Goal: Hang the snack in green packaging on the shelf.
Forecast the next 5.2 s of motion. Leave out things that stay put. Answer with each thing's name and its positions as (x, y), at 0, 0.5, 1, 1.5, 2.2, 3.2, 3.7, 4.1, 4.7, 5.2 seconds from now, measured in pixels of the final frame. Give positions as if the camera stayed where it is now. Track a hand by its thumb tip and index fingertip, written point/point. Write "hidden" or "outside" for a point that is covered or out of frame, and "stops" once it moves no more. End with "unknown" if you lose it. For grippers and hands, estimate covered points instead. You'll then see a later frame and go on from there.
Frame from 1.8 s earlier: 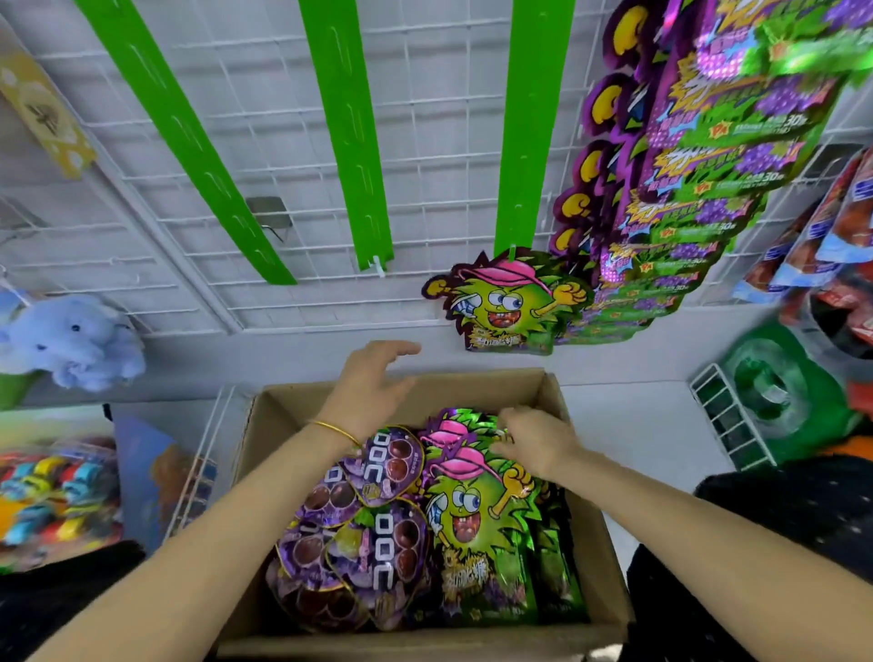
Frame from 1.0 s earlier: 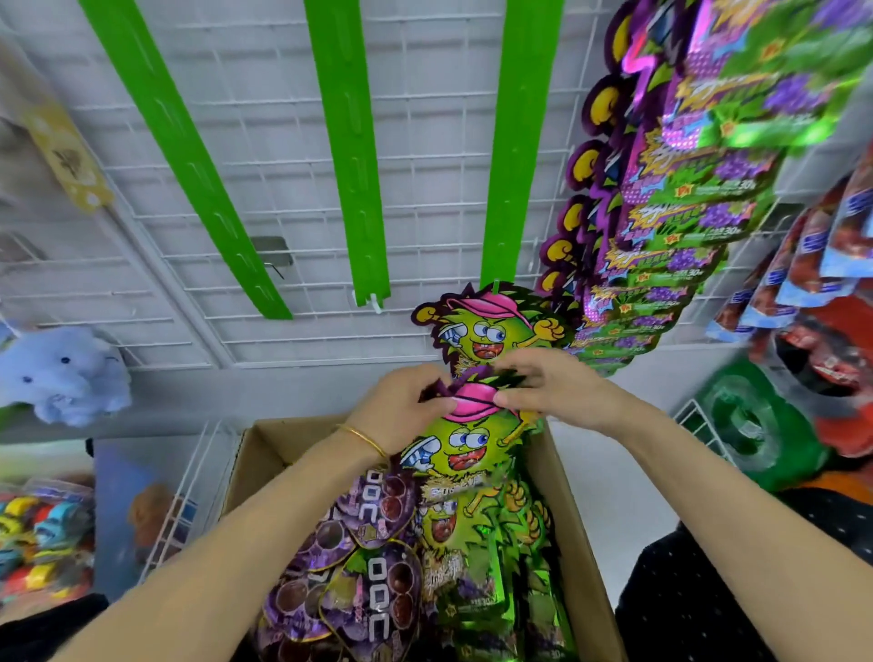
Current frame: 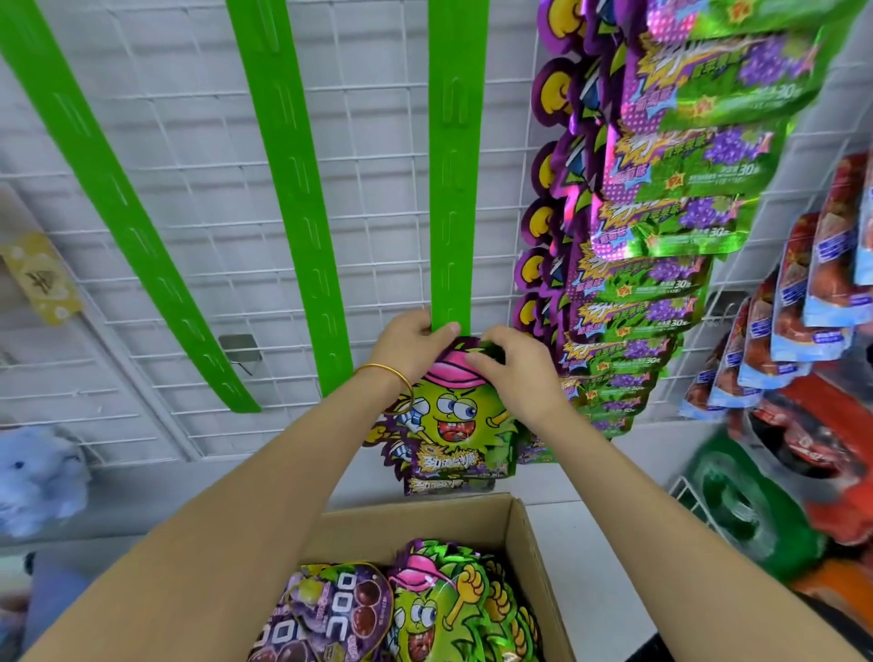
green cartoon candy packet: (458, 412) (442, 411) (441, 421) (438, 447) (438, 447) (438, 447) hidden hidden hidden hidden
green cartoon candy packet: (434, 621) (434, 621) (434, 621) (430, 650) (422, 593) (464, 385) (454, 396) (443, 399) (437, 426) (437, 426)
green cartoon candy packet: hidden hidden hidden hidden hidden (448, 631) (448, 631) (448, 631) outside (430, 630)
left hand: (458, 322)/(443, 344) (449, 317)/(434, 345) (423, 375)/(428, 335) (331, 566)/(341, 523) (378, 523)/(378, 503) (462, 283)/(442, 305) (450, 302)/(444, 297) (411, 348)/(422, 305) (333, 557)/(347, 514) (380, 579)/(380, 523)
right hand: (465, 350)/(475, 350) (454, 354)/(473, 358) (476, 373)/(488, 343) (456, 585)/(472, 543) (463, 520)/(463, 514) (478, 302)/(488, 304) (466, 322)/(483, 325) (482, 342)/(492, 310) (461, 590)/(472, 552) (460, 557)/(463, 541)

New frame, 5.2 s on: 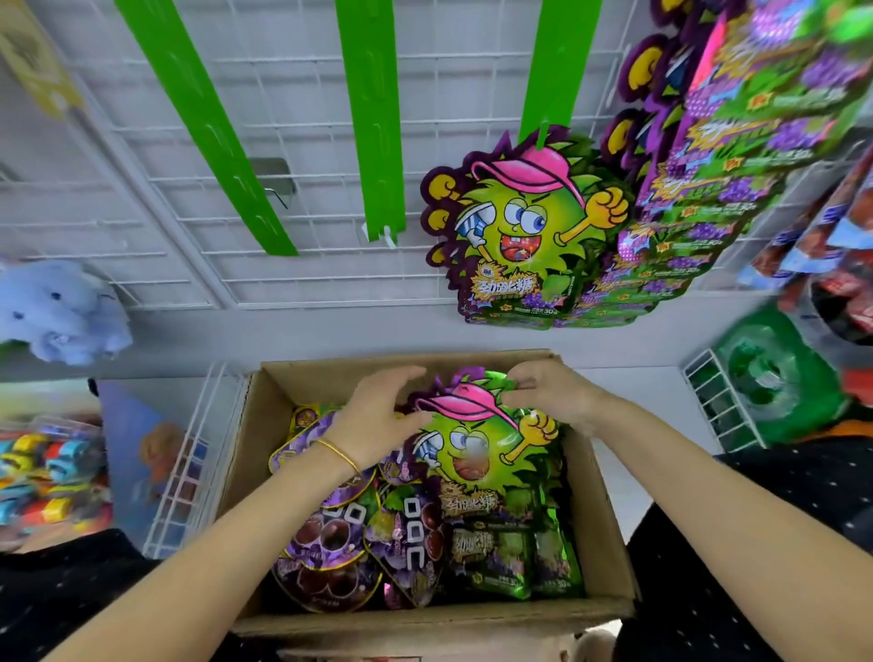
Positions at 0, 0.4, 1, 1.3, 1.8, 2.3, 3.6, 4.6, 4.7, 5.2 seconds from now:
green cartoon candy packet: (483, 450) (534, 337) (622, 128) (611, 111) (583, 156) (572, 167) (561, 193) stops
green cartoon candy packet: hidden (511, 444) (511, 444) (511, 444) (511, 444) (511, 444) (488, 497) (491, 423) (491, 389) (558, 194)
left hand: (431, 410)/(428, 365) (498, 288)/(488, 292) (580, 8)/(542, 40) outside/(534, 33) (531, 94)/(543, 67) (507, 110)/(518, 70) (407, 394)/(420, 361) (443, 350)/(449, 322) (464, 320)/(474, 308) outside
right hand: (503, 398)/(504, 387) (535, 278)/(538, 282) (586, 61)/(585, 56) (574, 30)/(587, 38) (562, 86)/(572, 85) (573, 99)/(576, 71) (495, 453)/(504, 412) (529, 351)/(524, 336) (525, 322)/(512, 287) (600, 44)/(593, 31)

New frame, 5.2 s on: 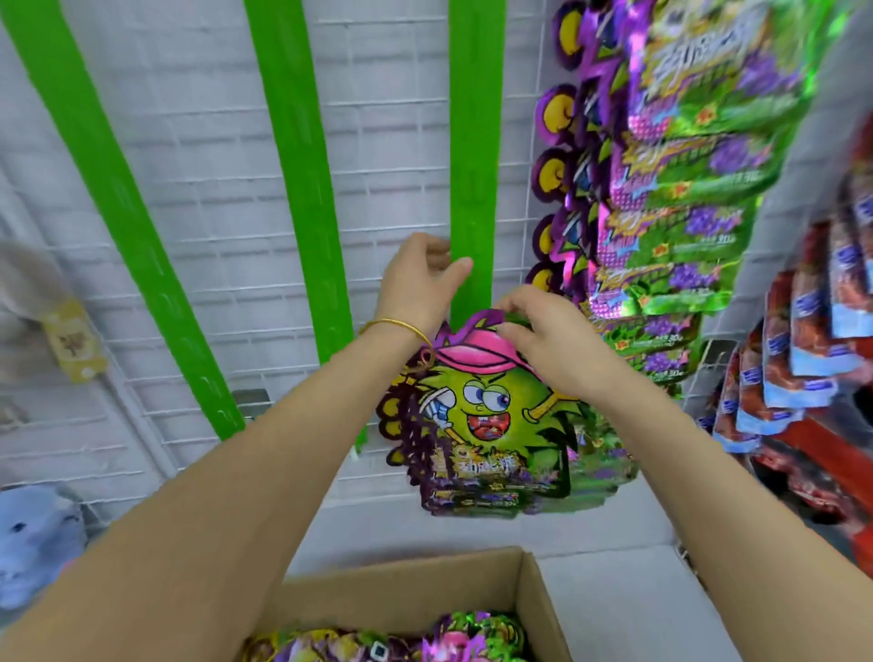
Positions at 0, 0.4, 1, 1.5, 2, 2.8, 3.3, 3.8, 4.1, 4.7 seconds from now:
green cartoon candy packet: (491, 412) (479, 365) (475, 357) (479, 380) (471, 379) (485, 351) stops
green cartoon candy packet: outside outside outside outside outside outside outside (488, 471) (498, 387) (495, 323)
left hand: (469, 261)/(454, 254) (470, 237)/(449, 266) (465, 229)/(460, 264) (440, 295)/(445, 271) (408, 366)/(420, 312) (350, 618)/(368, 573) (401, 657)/(401, 585) (452, 339)/(445, 314) (471, 207)/(461, 211) (473, 178)/(478, 195)
right hand: (495, 320)/(491, 310) (481, 265)/(485, 253) (485, 253)/(492, 244) (486, 291)/(499, 279) (520, 353)/(528, 313) outside/(485, 604) (470, 606)/(481, 624) (493, 396)/(509, 408) (502, 288)/(506, 293) (492, 204)/(506, 191)

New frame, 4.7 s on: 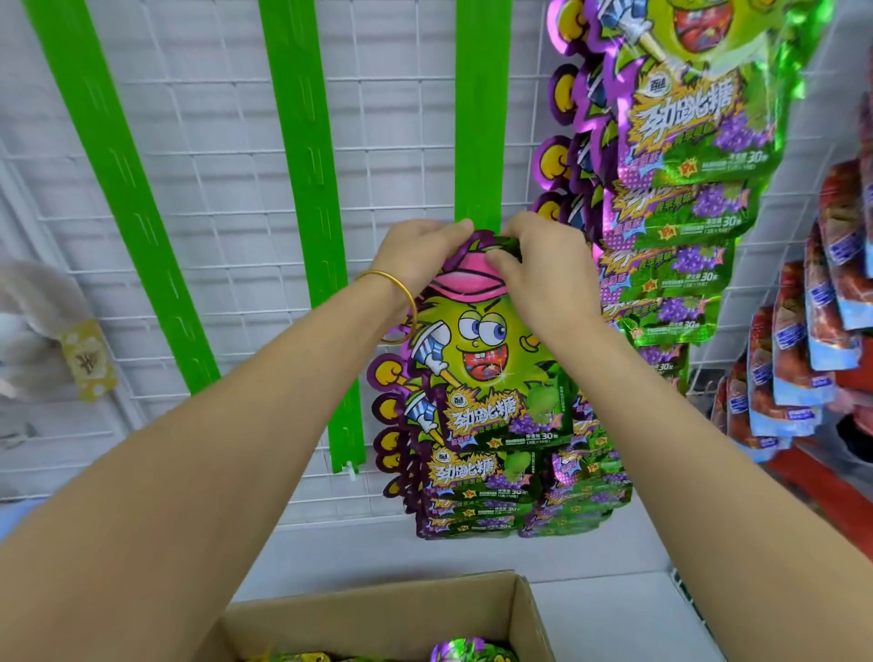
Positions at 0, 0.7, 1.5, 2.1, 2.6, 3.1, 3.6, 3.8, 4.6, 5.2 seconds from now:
green cartoon candy packet: (491, 349) (470, 369) (485, 443) stops
green cartoon candy packet: outside outside outside outside outside (493, 416) (488, 314) (486, 318) (499, 347) (499, 347)
left hand: (471, 217)/(476, 232) (408, 345)/(410, 287) (331, 655)/(340, 612) (331, 655)/(341, 614) (405, 567)/(411, 544) (458, 256)/(445, 229) (470, 156)/(465, 193) (470, 149)/(465, 194) (381, 449)/(393, 407) outside/(355, 628)
right hand: (489, 240)/(502, 229) (533, 326)/(535, 290) outside/(481, 639) outside (499, 573)/(484, 557) (508, 311)/(504, 301) (495, 182)/(506, 182) (494, 186)/(510, 190) (495, 433)/(485, 409) outside/(486, 651)

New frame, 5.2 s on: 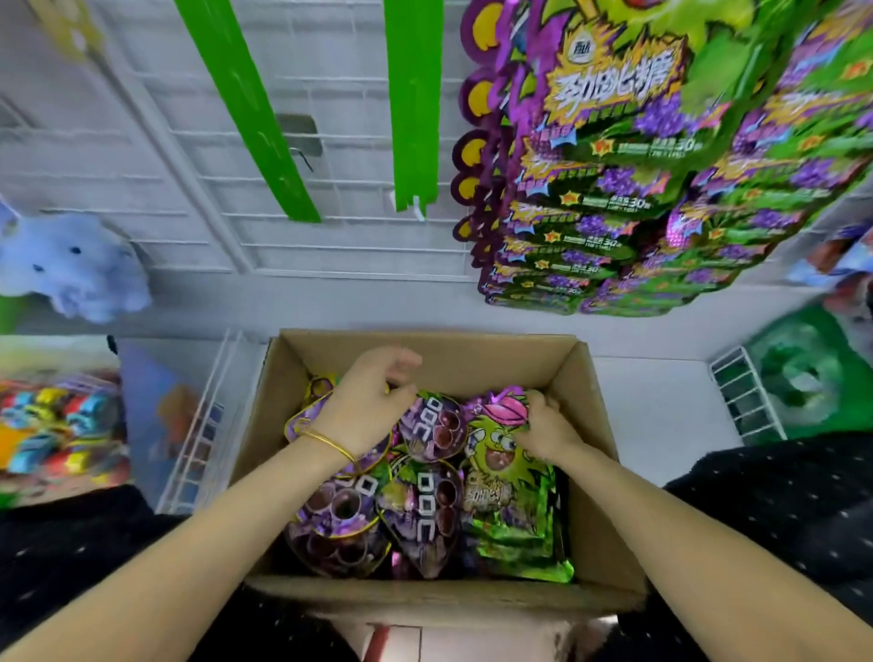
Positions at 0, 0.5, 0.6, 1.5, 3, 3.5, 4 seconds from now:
green cartoon candy packet: (505, 464) (508, 478) (517, 474) outside outside (622, 108) (622, 108)
left hand: (407, 386)/(421, 360) (412, 381)/(422, 353) (420, 381)/(427, 351) outside outside (412, 390)/(423, 359) (407, 384)/(413, 361)
right hand: (511, 434)/(526, 397) (511, 415)/(516, 417) (517, 407)/(518, 407) outside outside (512, 407)/(519, 390) (500, 429)/(518, 400)

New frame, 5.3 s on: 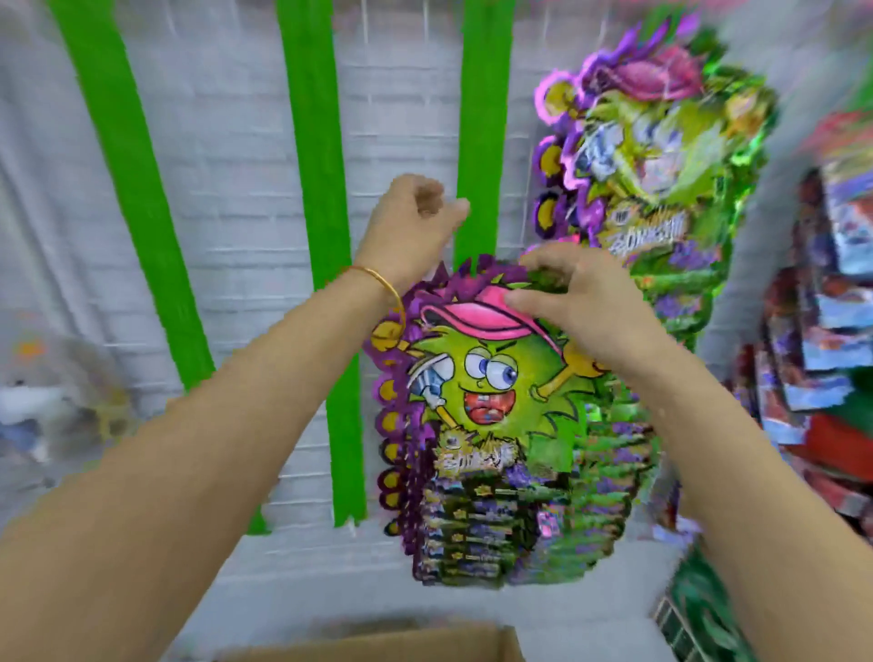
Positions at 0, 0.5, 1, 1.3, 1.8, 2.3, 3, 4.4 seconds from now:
green cartoon candy packet: (494, 389) (488, 303) (485, 330) (475, 325) (490, 414) stops
green cartoon candy packet: hidden hidden hidden hidden outside outside outside (523, 220)
left hand: (464, 198)/(444, 188) (483, 148)/(472, 178) (479, 162)/(470, 189) (433, 236)/(432, 185) (363, 652)/(371, 604) outside outside/(397, 644) (466, 95)/(464, 124)
right hand: (495, 300)/(504, 291) (498, 186)/(505, 150) (484, 225)/(497, 197) (497, 235)/(518, 207) (457, 631)/(451, 616) outside outside (503, 121)/(510, 107)

